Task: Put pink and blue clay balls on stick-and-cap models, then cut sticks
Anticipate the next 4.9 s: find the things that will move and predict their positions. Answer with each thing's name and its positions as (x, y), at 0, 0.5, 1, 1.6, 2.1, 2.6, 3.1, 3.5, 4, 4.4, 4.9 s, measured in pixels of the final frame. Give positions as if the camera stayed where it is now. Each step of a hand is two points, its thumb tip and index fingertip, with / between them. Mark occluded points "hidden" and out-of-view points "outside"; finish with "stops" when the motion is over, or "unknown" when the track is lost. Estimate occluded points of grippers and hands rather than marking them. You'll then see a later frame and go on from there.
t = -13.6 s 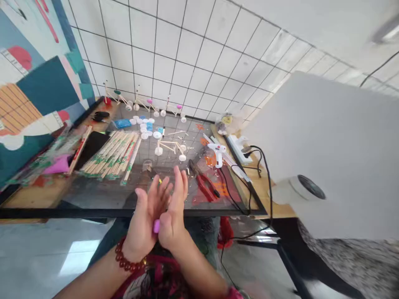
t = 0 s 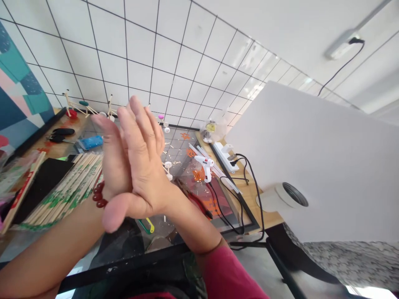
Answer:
small pink clay ball: hidden (144, 169) (159, 165) (147, 161) (149, 158) (151, 156) (147, 148) (160, 161) (157, 163) (157, 164) hidden
left hand: (84, 105)/(159, 97) (90, 113)/(152, 101) (126, 123)/(162, 116) (119, 122)/(142, 107) (116, 121)/(144, 108) (134, 126)/(163, 122) (132, 123)/(160, 122) (148, 134)/(170, 128) (147, 131)/(169, 125) (137, 129)/(166, 123) (141, 132)/(165, 124)
right hand: (83, 197)/(117, 107) (144, 158)/(157, 102) (171, 139)/(175, 104) (149, 142)/(166, 105) (147, 146)/(169, 104) (151, 149)/(147, 118) (145, 152)/(142, 142) (161, 127)/(157, 122) (159, 131)/(149, 118) (155, 131)/(150, 124) (159, 131)/(152, 123)

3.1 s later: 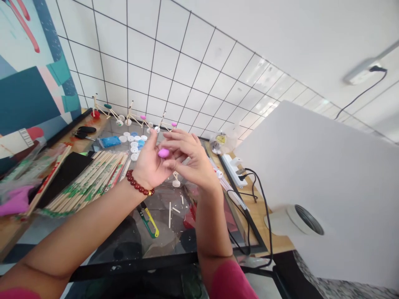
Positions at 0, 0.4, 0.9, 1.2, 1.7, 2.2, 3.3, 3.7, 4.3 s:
small pink clay ball: (164, 153) (174, 166) (171, 167) (171, 168) hidden hidden hidden (168, 162) (162, 156)
left hand: (153, 129)/(179, 130) (165, 139)/(186, 136) (164, 137)/(186, 133) (157, 134)/(183, 131) (160, 137)/(183, 132) (157, 133)/(186, 130) (153, 129)/(180, 133) (156, 133)/(183, 136) (151, 130)/(178, 132)
right hand: (163, 156)/(161, 146) (180, 135)/(176, 129) (178, 138)/(170, 125) (174, 138)/(169, 131) (177, 138)/(170, 130) (180, 140)/(174, 124) (171, 142)/(172, 121) (171, 154)/(169, 137) (167, 161)/(162, 152)

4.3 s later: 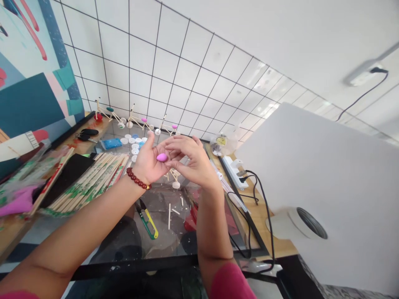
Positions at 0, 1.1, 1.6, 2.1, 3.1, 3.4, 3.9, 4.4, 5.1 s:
small pink clay ball: (162, 157) (171, 167) (168, 166) (166, 162) (166, 162) (160, 158) (174, 142) (177, 145) (177, 147)
left hand: (152, 132)/(178, 133) (166, 139)/(185, 137) (161, 134)/(179, 134) (160, 134)/(185, 135) (159, 132)/(185, 133) (150, 118)/(179, 129) (180, 140)/(178, 142) (180, 139)/(180, 144) (184, 146)/(181, 148)
right hand: (166, 162)/(162, 153) (179, 139)/(171, 130) (172, 139)/(168, 128) (187, 138)/(176, 126) (183, 137)/(172, 128) (157, 165)/(157, 153) (174, 145)/(172, 139) (177, 147)/(170, 142) (178, 148)/(173, 146)

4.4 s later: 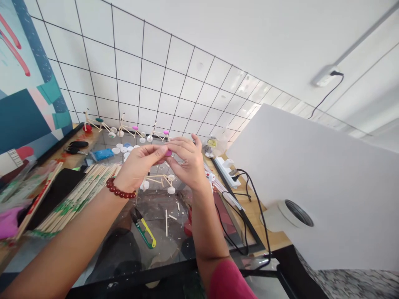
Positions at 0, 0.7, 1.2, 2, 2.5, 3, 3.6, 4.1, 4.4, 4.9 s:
small pink clay ball: (168, 153) (168, 155) (168, 152) (168, 149) (176, 153) (176, 154) (176, 158) (183, 164) (180, 166) (178, 164)
left hand: (170, 147)/(170, 151) (174, 153)/(172, 155) (175, 154)/(173, 155) (169, 145)/(167, 149) (173, 148)/(175, 151) (172, 145)/(175, 152) (181, 158)/(179, 158) (189, 163)/(189, 162) (191, 168)/(190, 164) (191, 163)/(187, 162)
right hand: (168, 154)/(161, 150) (169, 155)/(164, 153) (171, 155)/(162, 153) (166, 159)/(162, 141) (174, 157)/(173, 149) (174, 159)/(175, 152) (174, 161)/(171, 156) (183, 165)/(177, 162) (183, 167)/(176, 164) (181, 165)/(170, 161)

